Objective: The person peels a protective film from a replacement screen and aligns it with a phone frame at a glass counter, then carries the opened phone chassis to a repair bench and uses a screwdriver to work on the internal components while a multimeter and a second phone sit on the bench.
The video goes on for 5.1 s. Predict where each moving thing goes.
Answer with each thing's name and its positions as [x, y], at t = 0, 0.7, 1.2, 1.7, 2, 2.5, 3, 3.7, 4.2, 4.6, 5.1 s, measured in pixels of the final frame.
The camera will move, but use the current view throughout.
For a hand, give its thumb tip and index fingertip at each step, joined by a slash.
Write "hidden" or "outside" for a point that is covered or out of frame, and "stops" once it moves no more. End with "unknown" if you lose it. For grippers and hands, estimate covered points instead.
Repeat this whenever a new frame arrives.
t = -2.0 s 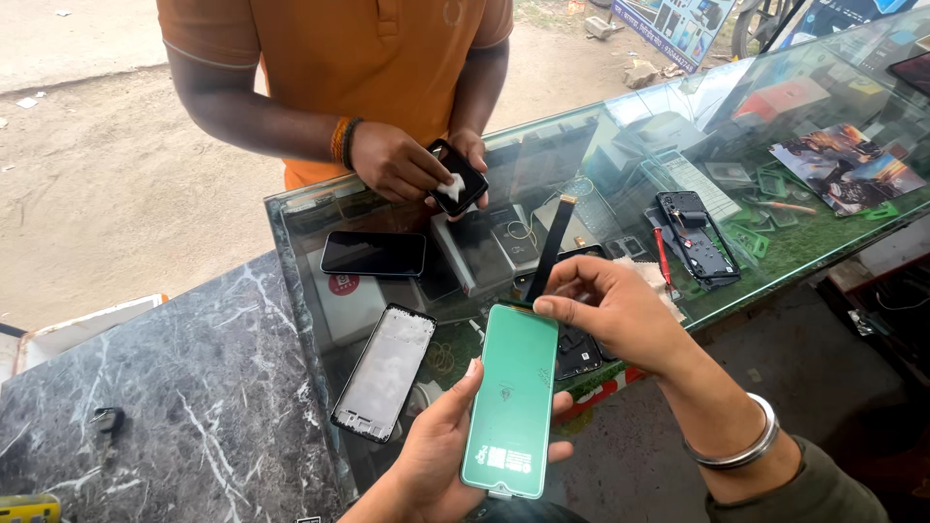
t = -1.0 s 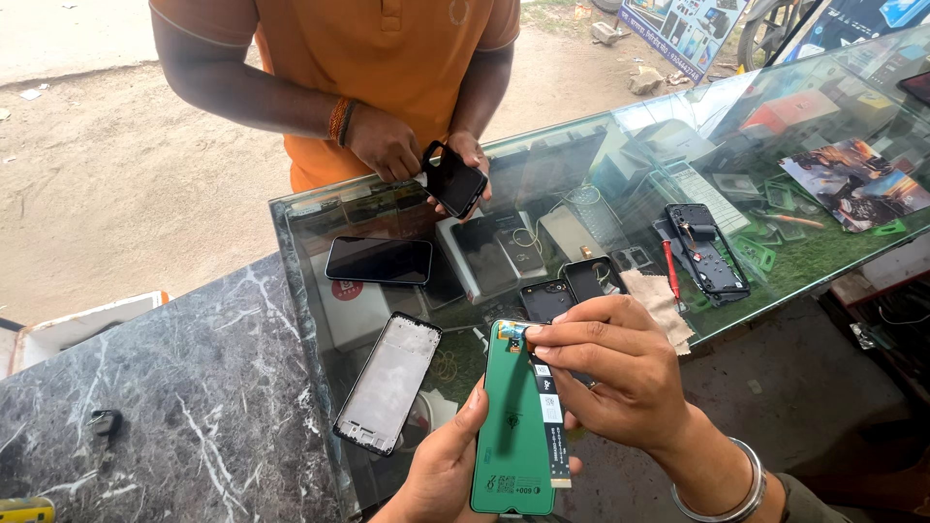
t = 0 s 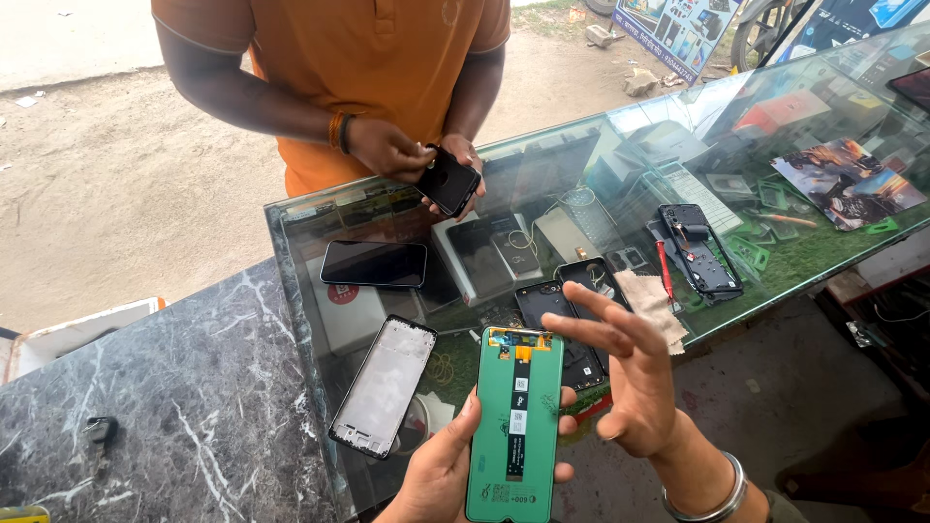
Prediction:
replacement phone screen with green backing: [514, 426] [516, 430] [523, 436] [527, 444] [526, 442] [526, 439] [526, 439] [528, 443] [546, 437] [568, 435] [555, 389]
left hand: [468, 394]/[529, 364] [474, 400]/[519, 372] [487, 404]/[535, 371] [496, 407]/[545, 380] [495, 406]/[544, 379] [489, 404]/[538, 373] [486, 400]/[545, 383] [489, 410]/[544, 385] [508, 401]/[556, 381] [532, 405]/[576, 378] [431, 418]/[514, 385]
right hand: [613, 438]/[610, 311] [523, 390]/[553, 305] [529, 358]/[527, 313] [529, 354]/[519, 319] [527, 365]/[512, 324] [557, 349]/[540, 317] [530, 348]/[523, 325] [564, 357]/[541, 322] [554, 393]/[537, 328] [563, 359]/[539, 325] [598, 350]/[550, 290]

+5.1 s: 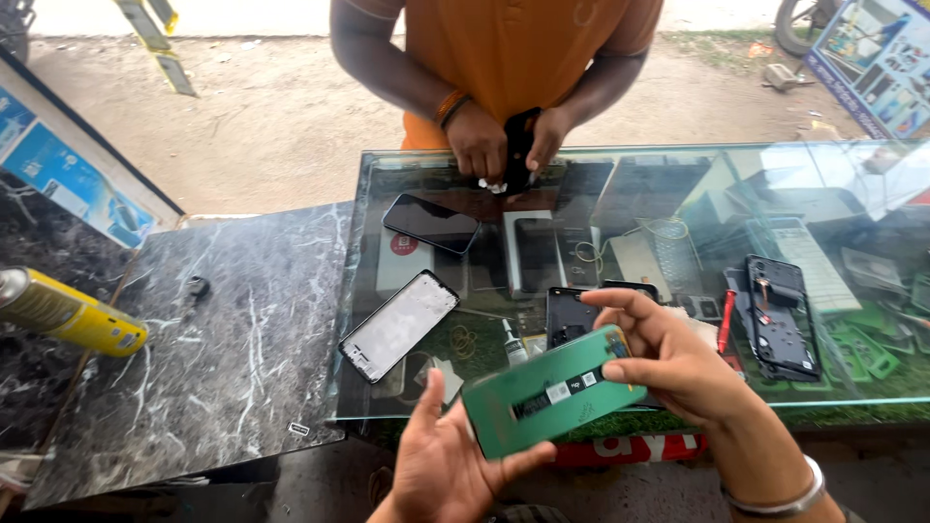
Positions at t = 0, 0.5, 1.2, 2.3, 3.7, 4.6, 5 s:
replacement phone screen with green backing: [554, 392] [540, 381] [541, 345] [530, 345] [525, 353] [520, 361] [516, 363]
phone frame with silver inner plate: [398, 325] [398, 325] [398, 325] [398, 325] [398, 325] [398, 325] [420, 331]
left hand: [432, 371]/[519, 376] [451, 372]/[481, 334] [383, 296]/[386, 271] [411, 308]/[406, 275] [403, 337]/[394, 299] [457, 387]/[442, 295] [422, 335]/[402, 284]
right hand: [608, 370]/[584, 299] [574, 422]/[550, 358] [581, 349]/[542, 305] [555, 343]/[531, 308] [545, 353]/[528, 318] [539, 356]/[512, 327] [532, 360]/[520, 329]

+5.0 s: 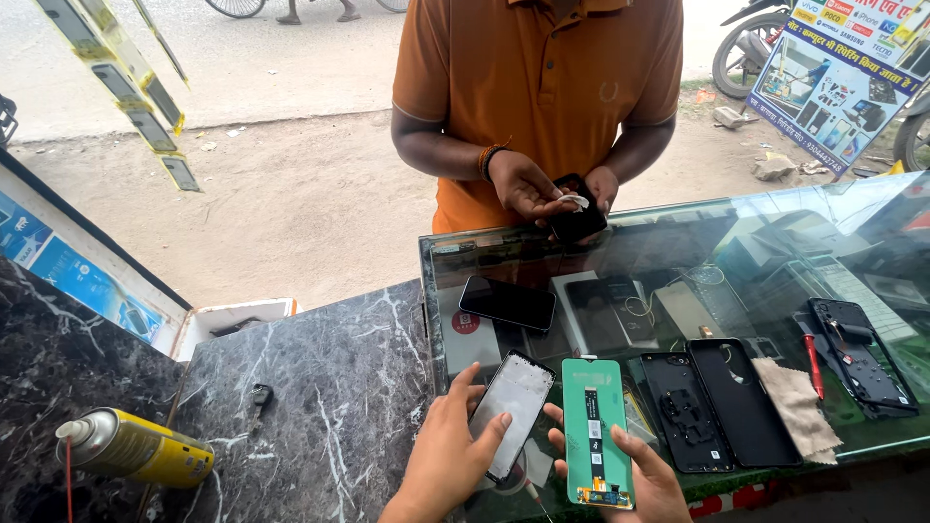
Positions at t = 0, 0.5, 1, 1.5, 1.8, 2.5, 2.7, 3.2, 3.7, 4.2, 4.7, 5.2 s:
replacement phone screen with green backing: [597, 433] [596, 432] [587, 424] [584, 411] [610, 411] [858, 470] [749, 430] [580, 429] [580, 443] [583, 446] [582, 440] [602, 416]
phone frame with silver inner plate: [507, 415] [513, 422] [506, 418] [496, 419] [476, 414] [495, 426] [491, 423] [481, 408] stops
left hand: [504, 418]/[468, 365] [504, 392]/[481, 376] [504, 384]/[501, 368] [446, 371]/[510, 366] [401, 371]/[466, 347] [423, 376]/[488, 352] [419, 378]/[462, 344] [416, 375]/[448, 329] [410, 371]/[444, 325] [413, 370]/[447, 323] [413, 368]/[447, 325] [414, 374]/[447, 333]
right hand: [619, 429]/[588, 395] [623, 426]/[586, 393] [612, 420]/[572, 390] [616, 404]/[564, 382] [653, 395]/[588, 374] [905, 412]/[794, 362] [773, 399]/[671, 356] [575, 483]/[595, 410] [576, 494]/[594, 414] [577, 497]/[591, 410] [579, 494]/[596, 405] [596, 482]/[634, 391]

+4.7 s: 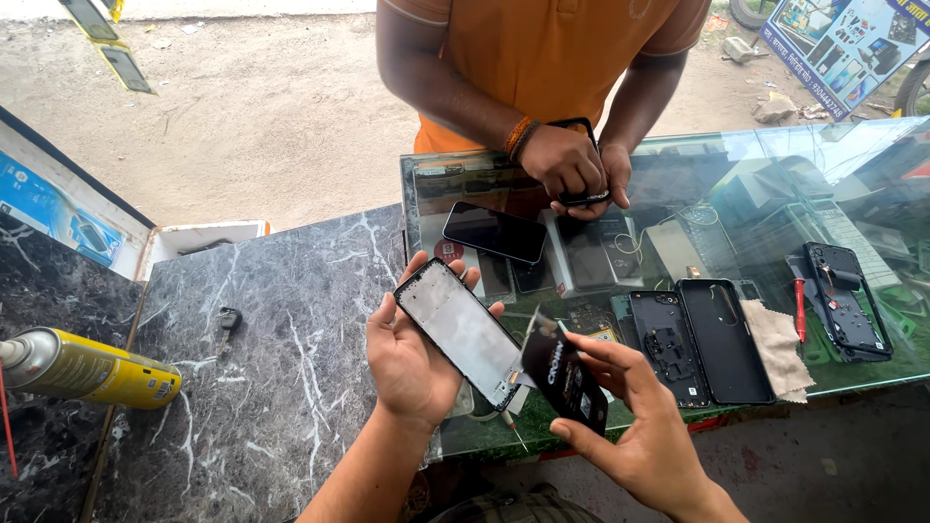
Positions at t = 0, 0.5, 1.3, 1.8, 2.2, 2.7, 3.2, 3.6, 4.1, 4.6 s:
replacement phone screen with green backing: [564, 373] [587, 352] [560, 380] [550, 366] [508, 322] [501, 318] [490, 321] [486, 321] [485, 326] [483, 331]
phone frame with silver inner plate: [461, 334] [462, 338] [458, 335] [470, 337] [477, 327] [480, 328] [476, 330] [476, 331] [477, 336] [477, 340]
left hand: [392, 296]/[429, 253] [393, 302]/[429, 261] [391, 302]/[427, 255] [406, 302]/[440, 255] [425, 287]/[450, 252] [431, 286]/[454, 253] [432, 287]/[459, 256] [429, 288]/[457, 258] [424, 294]/[457, 264] [424, 296]/[458, 266]
right hand: [556, 424]/[580, 340] [575, 414]/[623, 327] [553, 428]/[587, 339] [543, 415]/[577, 322] [513, 368]/[540, 286] [508, 357]/[529, 283] [499, 359]/[522, 282] [496, 361]/[519, 284] [489, 363]/[516, 284] [487, 367]/[513, 290]

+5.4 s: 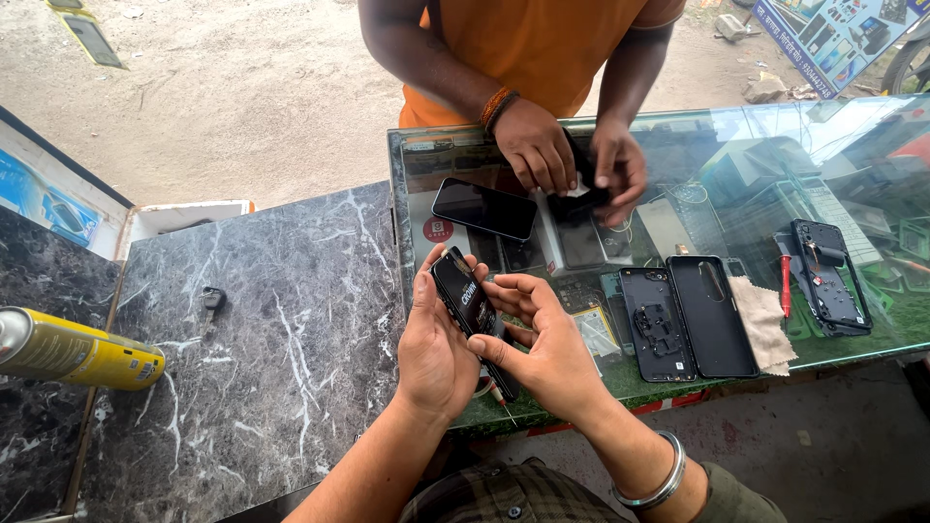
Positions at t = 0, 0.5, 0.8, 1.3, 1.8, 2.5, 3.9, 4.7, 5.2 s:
replacement phone screen with green backing: [474, 312] [473, 313] [472, 313] [484, 323] [503, 331] [501, 339] [485, 314] [486, 316] [489, 307]
phone frame with silver inner plate: [468, 320] [469, 321] [467, 320] [481, 325] [502, 332] [501, 340] [485, 315] [486, 317] [489, 307]
left hand: [414, 277]/[446, 246] [413, 278]/[447, 248] [415, 280]/[447, 248] [434, 288]/[459, 268] [481, 293]/[481, 280] [484, 294]/[483, 294] [468, 292]/[443, 274] [467, 295]/[444, 276] [467, 303]/[454, 289]
right hand: [472, 345]/[497, 280] [471, 349]/[487, 292] [472, 352]/[477, 304] [481, 352]/[487, 305] [534, 285]/[535, 259] [528, 289]/[530, 275] [520, 366]/[520, 337] [519, 366]/[516, 336] [515, 362]/[525, 331]

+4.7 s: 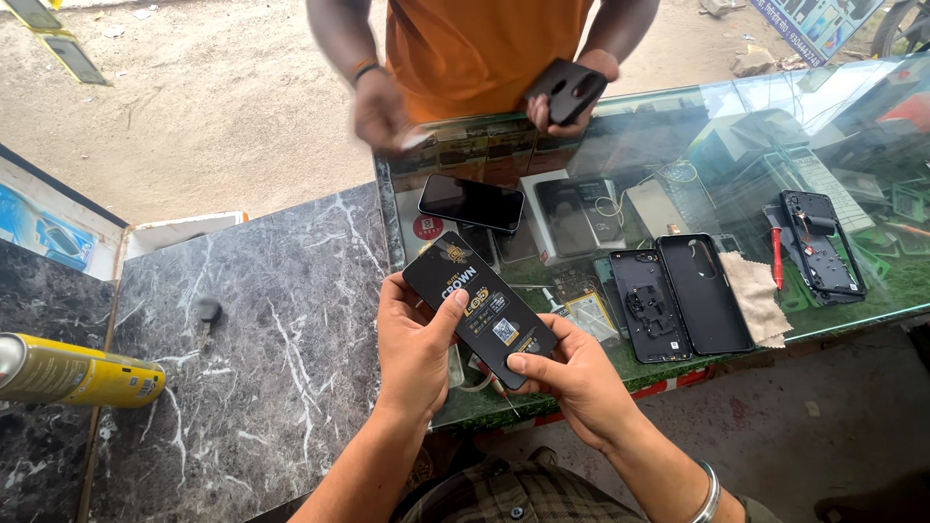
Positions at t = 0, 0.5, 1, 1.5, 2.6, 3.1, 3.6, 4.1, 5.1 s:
replacement phone screen with green backing: [480, 309] [482, 301] [477, 307] [443, 312] [465, 324] [462, 317] [461, 318] [459, 316] [467, 319]
phone frame with silver inner plate: [480, 311] [482, 301] [474, 310] [442, 310] [464, 323] [462, 316] [461, 317] [459, 315] [467, 317]
left hand: [459, 290]/[435, 273] [460, 298]/[447, 285] [476, 323]/[457, 299] [426, 325]/[431, 281] [427, 319]/[471, 295] [433, 310]/[465, 300] [432, 311]/[461, 301] [431, 312]/[456, 305] [449, 326]/[455, 290]
right hand: [516, 357]/[512, 327] [512, 353]/[519, 321] [517, 357]/[511, 325] [551, 377]/[563, 340] [546, 377]/[531, 363] [542, 363]/[524, 348] [534, 363]/[522, 346] [521, 369]/[518, 349] [585, 339]/[579, 302]

